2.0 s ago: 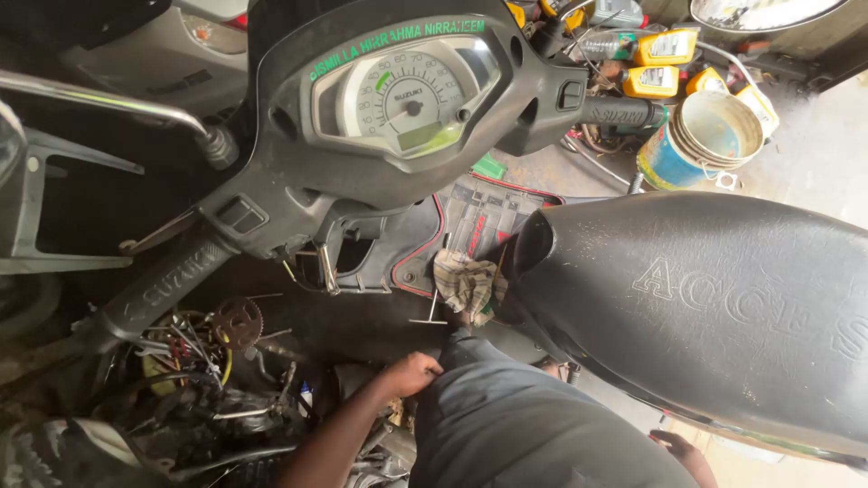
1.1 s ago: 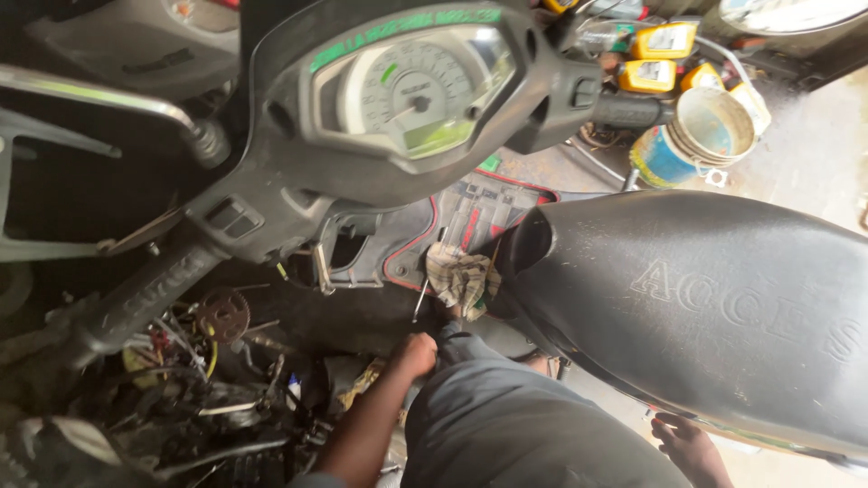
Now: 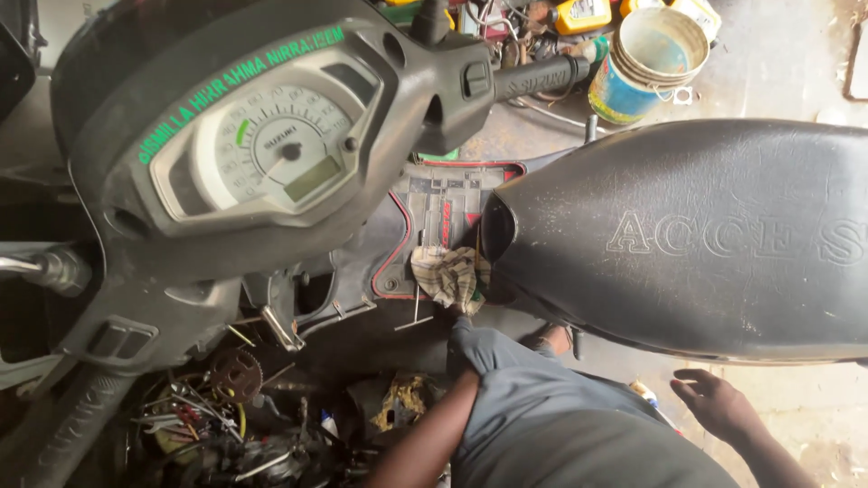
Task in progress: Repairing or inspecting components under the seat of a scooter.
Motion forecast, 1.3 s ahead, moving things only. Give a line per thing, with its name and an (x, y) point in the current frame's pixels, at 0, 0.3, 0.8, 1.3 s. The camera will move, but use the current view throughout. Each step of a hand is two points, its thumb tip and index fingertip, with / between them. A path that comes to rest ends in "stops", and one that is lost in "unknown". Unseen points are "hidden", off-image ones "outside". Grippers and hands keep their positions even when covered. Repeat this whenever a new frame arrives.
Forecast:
bunch of keys: hidden hidden (422, 378) (542, 258)
left hand: (453, 405)/(457, 395) (454, 404)/(457, 399) (387, 380)/(407, 365) (514, 373)/(521, 324)
right hand: (674, 383)/(680, 377) (666, 395)/(670, 388) (655, 377)/(660, 368) (530, 273)/(508, 255)

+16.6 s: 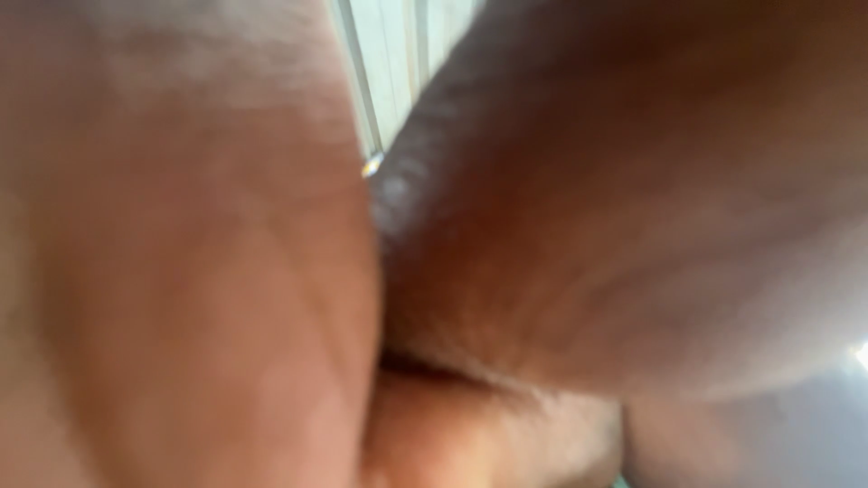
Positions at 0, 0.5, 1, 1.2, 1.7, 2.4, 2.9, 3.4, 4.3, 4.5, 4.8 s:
yellow and green screwdriver: hidden hidden hidden (611, 264) (472, 384) (503, 372) stops
metal T-handle wrench: hidden hidden (765, 409) (703, 326) (667, 318) (702, 298) (689, 247) (685, 282) (638, 264) (647, 271) (648, 265)

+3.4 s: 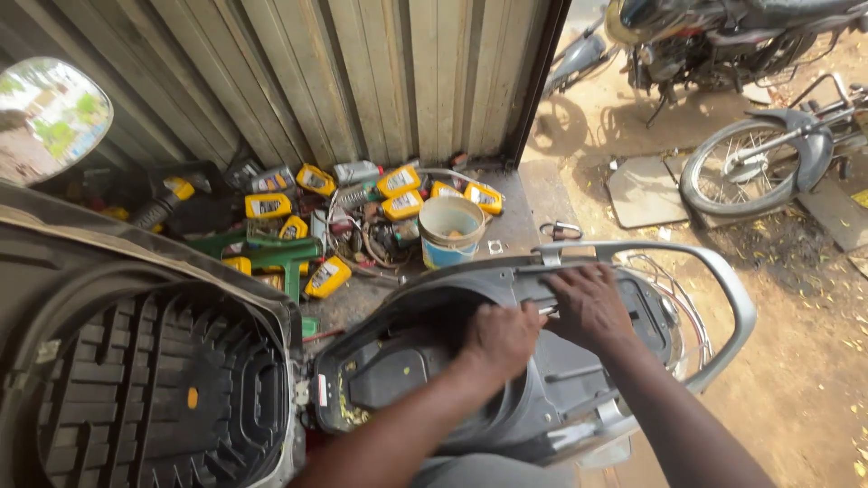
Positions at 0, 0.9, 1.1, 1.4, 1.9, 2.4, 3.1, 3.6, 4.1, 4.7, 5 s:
metal T-handle wrench: (549, 310) (527, 290) (539, 294) (540, 287) (524, 301) (550, 283) (556, 291) (563, 279) (551, 282) (552, 290) (549, 294)
left hand: (547, 322)/(531, 317) (533, 298)/(529, 303) (536, 308)/(527, 318) (539, 305)/(528, 313) (538, 311)/(537, 311) (556, 304)/(552, 311) (557, 311)/(553, 312) (562, 302)/(549, 307) (557, 308)/(552, 304) (563, 303)/(553, 304) (544, 307)/(539, 306)
right hand: (539, 319)/(546, 276) (554, 345)/(546, 346) (557, 302)/(546, 290) (553, 311)/(535, 294) (570, 309)/(556, 304) (580, 307)/(559, 304) (579, 308)/(570, 305) (573, 308)/(565, 307) (573, 304)/(576, 302) (642, 266)/(642, 259) (551, 328)/(562, 293)

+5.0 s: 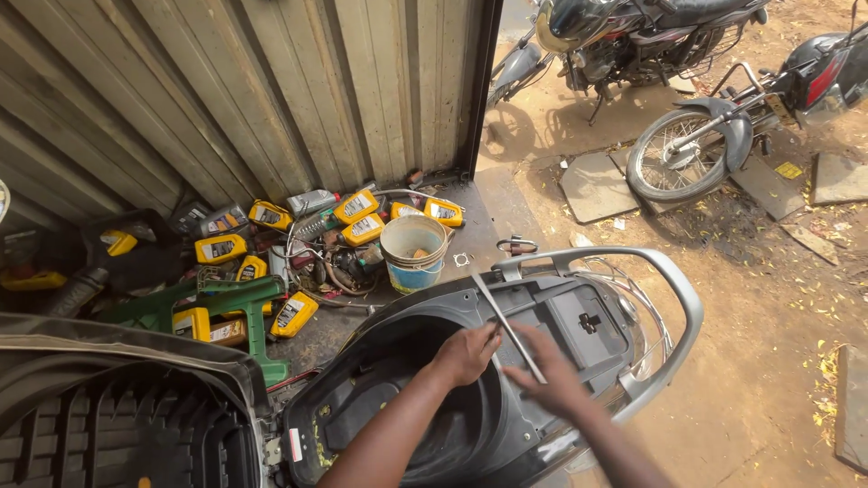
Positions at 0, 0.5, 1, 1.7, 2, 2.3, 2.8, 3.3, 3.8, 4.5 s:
metal T-handle wrench: (503, 325) (532, 327) (636, 353) (629, 417) (622, 423) (630, 433) (634, 437) (643, 430) (540, 395) (527, 349)
left hand: (498, 340)/(495, 338) (467, 364)/(461, 345) (466, 347)/(460, 344) (491, 316)/(485, 312) (514, 365)/(508, 351) (528, 381)/(521, 370) (526, 362)/(522, 363) (514, 312)/(509, 320) (607, 318)/(604, 312) (479, 336)/(472, 354)
right hand: (506, 365)/(514, 325) (515, 326)/(509, 329) (616, 351)/(606, 353) (608, 420)/(594, 422) (606, 425)/(589, 426) (615, 431)/(597, 431) (621, 434)/(602, 434) (630, 429)/(615, 427) (527, 357)/(532, 357) (521, 352)/(526, 349)

